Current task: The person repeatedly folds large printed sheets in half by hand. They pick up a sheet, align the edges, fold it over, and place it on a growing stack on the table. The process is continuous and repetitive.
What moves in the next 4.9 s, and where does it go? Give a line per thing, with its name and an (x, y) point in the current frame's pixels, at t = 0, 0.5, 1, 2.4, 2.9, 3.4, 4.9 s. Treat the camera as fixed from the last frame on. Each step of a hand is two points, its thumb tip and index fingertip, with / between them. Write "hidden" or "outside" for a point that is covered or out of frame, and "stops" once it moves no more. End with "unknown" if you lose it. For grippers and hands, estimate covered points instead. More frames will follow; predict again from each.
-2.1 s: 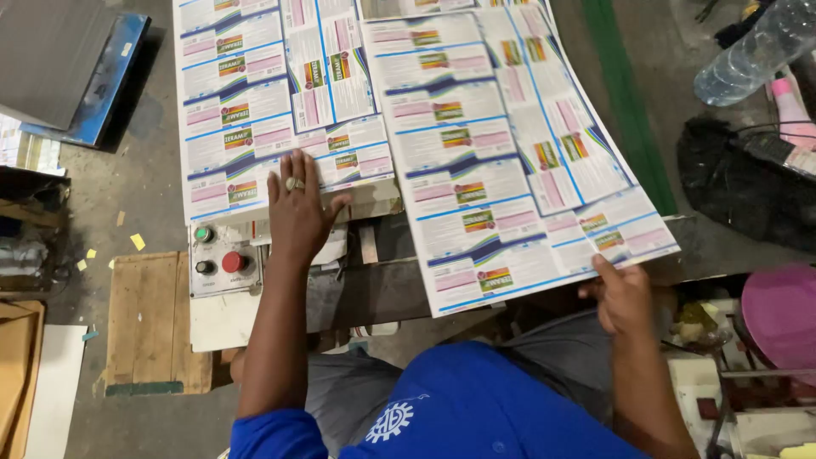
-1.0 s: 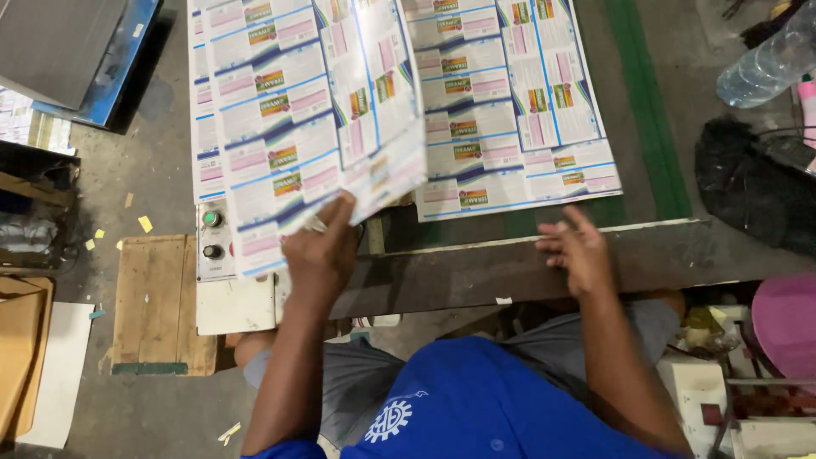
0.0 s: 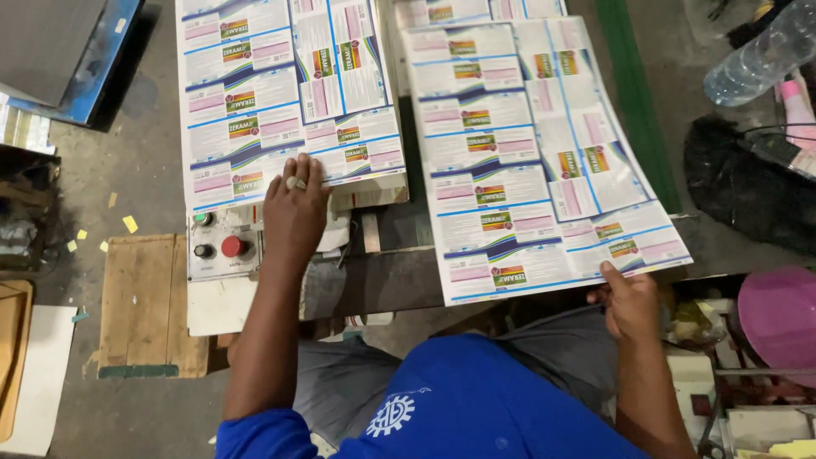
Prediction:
pink and blue printed label sheet: (535, 159) (513, 150) (504, 83) (504, 83) hidden hidden hidden
pink and blue printed label sheet: (287, 79) (294, 102) (309, 107) (510, 157) (497, 107) (379, 79) (379, 79)
pink and blue printed label sheet: hidden hidden hidden (278, 89) (276, 74) (296, 173) (489, 117)
pink and blue printed label sheet: hidden hidden hidden hidden (352, 139) (352, 139) (280, 122)
left hand: (329, 190)/(311, 160) (322, 189)/(318, 180) (347, 219)/(349, 199) (298, 173)/(297, 168) (274, 173)/(273, 161) (434, 257)/(436, 233) (304, 221)/(301, 205)
right hand: (605, 265)/(604, 257) (571, 259)/(569, 254) (546, 225)/(550, 206) (586, 268)/(584, 260) (564, 211)/(565, 199) (472, 237)/(462, 221) (559, 192)/(557, 182)

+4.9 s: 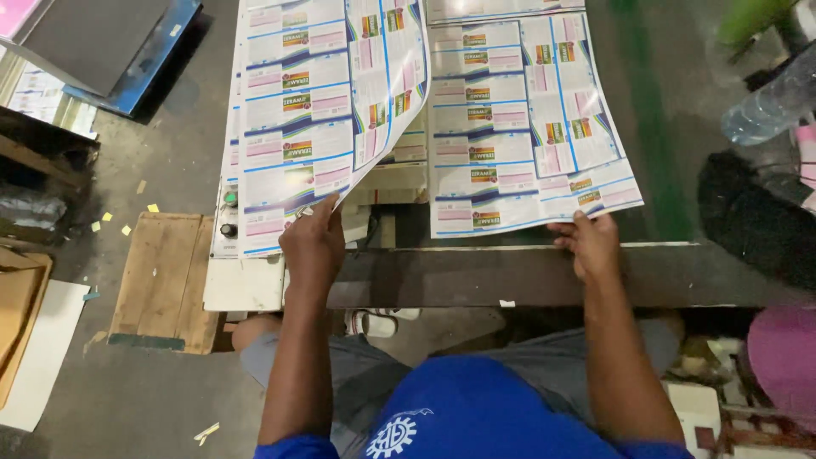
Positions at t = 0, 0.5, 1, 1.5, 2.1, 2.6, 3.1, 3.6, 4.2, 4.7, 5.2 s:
pink and blue printed label sheet: (525, 125) (468, 11) (468, 11) (468, 11) hidden hidden hidden hidden hidden hidden hidden
pink and blue printed label sheet: (331, 112) (390, 151) (503, 171) (552, 188) (534, 135) (525, 64) (527, 19) (527, 19) hidden hidden hidden
pink and blue printed label sheet: hidden (182, 67) (182, 67) (182, 67) (356, 77) (361, 86) (330, 144) (511, 152) (544, 102) (423, 10) (423, 10)
pink and blue printed label sheet: hidden hidden hidden hidden hidden hidden outside outside (349, 97) (326, 72) (342, 86)
left hand: (336, 211)/(336, 195) (440, 266)/(441, 240) (203, 127)/(147, 69) (375, 218)/(344, 162) (345, 190)/(345, 182) (341, 206)/(341, 197) (468, 245)/(472, 218) (349, 187)/(324, 148) (347, 189)/(349, 173) (353, 204)/(351, 186) (365, 194)/(365, 173)
right hand: (577, 210)/(575, 201) (495, 253)/(489, 232) (584, 271)/(587, 257) (633, 295)/(635, 284) (586, 229)/(589, 222) (570, 138)/(570, 133) (500, 217)/(494, 203) (611, 264)/(614, 245) (584, 207)/(581, 203) (533, 116)/(536, 121) (527, 128)/(524, 125)

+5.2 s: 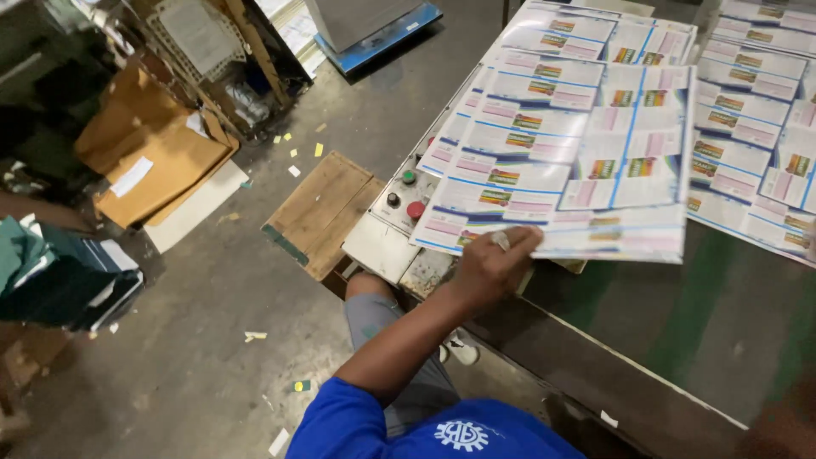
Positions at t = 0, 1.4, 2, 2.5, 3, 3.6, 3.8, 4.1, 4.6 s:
pink and blue printed label sheet: (574, 159) (720, 220) (773, 178) (773, 178) hidden hidden hidden hidden hidden
pink and blue printed label sheet: (587, 38) (577, 146) (623, 220) (744, 315) (751, 255) (770, 157) stops
pink and blue printed label sheet: hidden hidden (560, 61) (560, 61) (556, 154) (594, 214) (629, 241) (698, 312) (684, 312)
pink and blue printed label sheet: hidden hidden hidden hidden hidden (483, 144) (483, 144) (483, 144) (559, 168)
left hand: (526, 251)/(539, 236) (501, 238)/(509, 227) (581, 337)/(586, 303) (497, 235)/(509, 203) (493, 238)/(507, 221) (568, 347)/(595, 328) (555, 325)/(564, 299) (496, 247)/(500, 218) (492, 251)/(501, 239)
right hand: (725, 283)/(718, 276) (716, 306)/(718, 300) (630, 337)/(632, 325) outside (702, 369)/(704, 361) (612, 362)/(610, 343) (653, 383)/(652, 372) outside/(710, 447) (667, 446)/(666, 434)

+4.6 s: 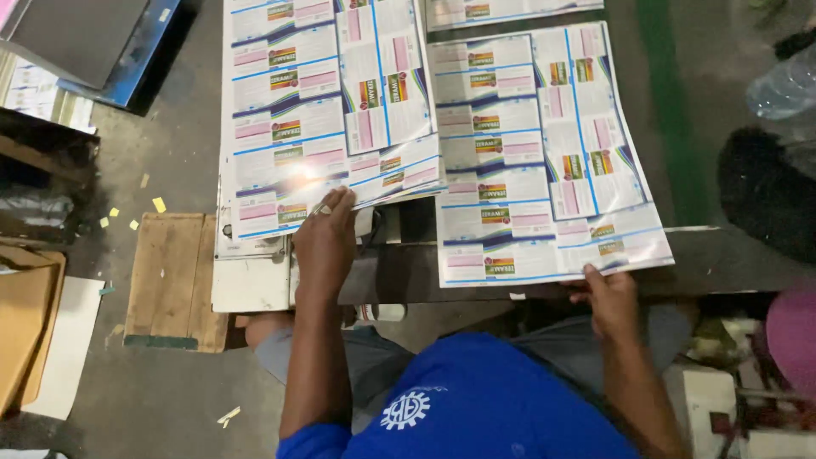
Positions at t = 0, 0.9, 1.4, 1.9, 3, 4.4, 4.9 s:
pink and blue printed label sheet: (542, 156) (577, 56) hidden hidden hidden hidden hidden
pink and blue printed label sheet: (334, 102) (433, 134) (568, 149) (555, 161) (573, 45) hidden hidden
green and blue printed label sheet: hidden (272, 128) (272, 128) (346, 123) (442, 147) (560, 108) (683, 66)
pink and blue printed label sheet: hidden hidden hidden hidden (270, 136) (344, 112) (425, 151)
left hand: (351, 211)/(351, 195) (475, 253)/(481, 224) (382, 214)/(374, 177) (382, 213)/(381, 193) (451, 251)/(451, 222) (366, 208)/(366, 196) (482, 261)/(484, 239)
right hand: (589, 266)/(585, 257) (518, 236)/(508, 224) (642, 274)/(642, 266) (613, 269)/(609, 263) (541, 243)/(529, 237) (606, 208)/(601, 200) (503, 252)/(494, 236)

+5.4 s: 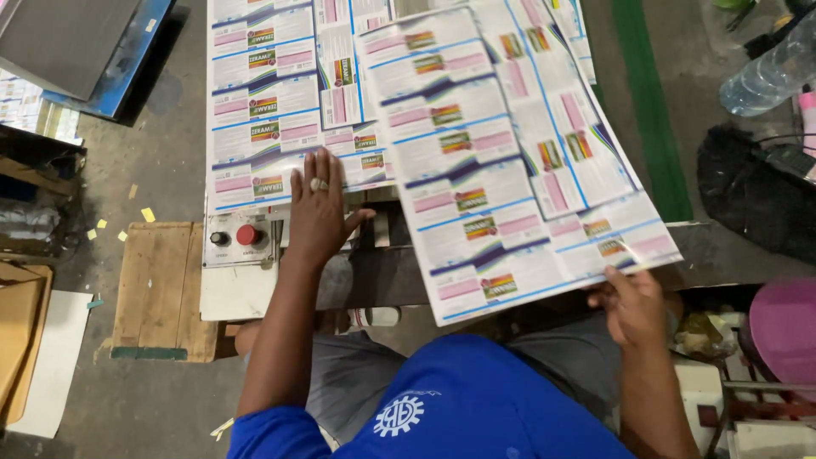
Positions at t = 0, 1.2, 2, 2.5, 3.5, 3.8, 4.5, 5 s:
pink and blue printed label sheet: (510, 159) outside outside outside hidden hidden hidden hidden
pink and blue printed label sheet: (293, 83) (279, 97) (447, 156) (540, 170) (450, 0) (450, 0) (450, 0) hidden
pink and blue printed label sheet: hidden (373, 126) (373, 126) (288, 85) (365, 146) (438, 164) (533, 172) (509, 95)
pink and blue printed label sheet: hidden hidden hidden hidden outside outside (277, 79) (285, 95)
left hand: (367, 203)/(332, 157) (289, 197)/(287, 180) (386, 244)/(371, 210) (304, 200)/(305, 182) (447, 254)/(448, 227) (408, 225)/(401, 200) (294, 181)/(297, 176) (313, 210)/(311, 199)
right hand: (607, 269)/(606, 256) (554, 230)/(558, 213) (563, 237)/(560, 227) (621, 285)/(619, 278) (488, 235)/(479, 224) (554, 243)/(550, 236) (603, 286)/(602, 281) (563, 195)/(561, 187)

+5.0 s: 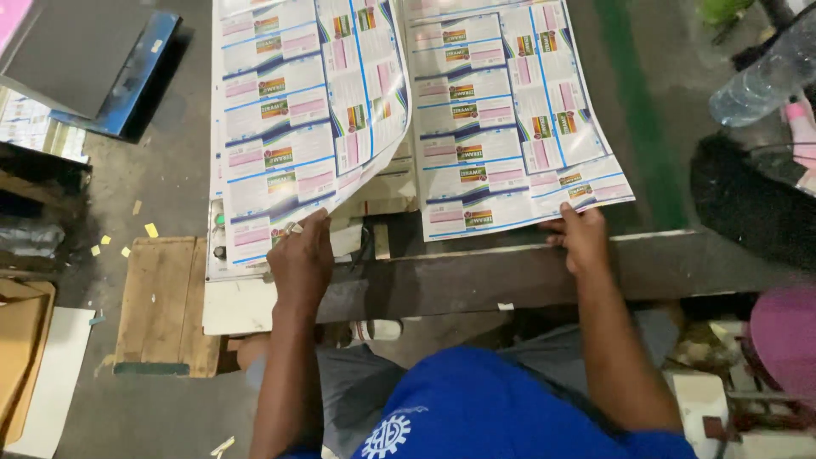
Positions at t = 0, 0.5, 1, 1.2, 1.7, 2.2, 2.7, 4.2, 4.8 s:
pink and blue printed label sheet: (513, 117) outside outside outside outside hidden hidden hidden hidden
pink and blue printed label sheet: (316, 117) (349, 154) (492, 178) (531, 185) (506, 162) (488, 102) (488, 102) hidden hidden
pink and blue printed label sheet: hidden (137, 53) (137, 53) (137, 53) (241, 121) (124, 132) (397, 180) (443, 83) (443, 83)
pink and blue printed label sheet: hidden hidden hidden hidden hidden outside outside (308, 124) (418, 188)
left hand: (325, 227)/(324, 216) (442, 263)/(441, 241) (336, 207)/(302, 165) (313, 196)/(308, 176) (308, 224)/(308, 214) (344, 246)/(344, 228) (364, 229)/(354, 202) (318, 241)/(320, 227) (352, 228)/(348, 215)
right hand: (566, 212)/(564, 205) (479, 250)/(474, 236) (600, 277)/(599, 269) (623, 293)/(621, 285) (578, 273)/(575, 265) (548, 242)/(549, 228) (524, 246)/(524, 235) (534, 228)/(539, 214) (524, 255)/(520, 248)

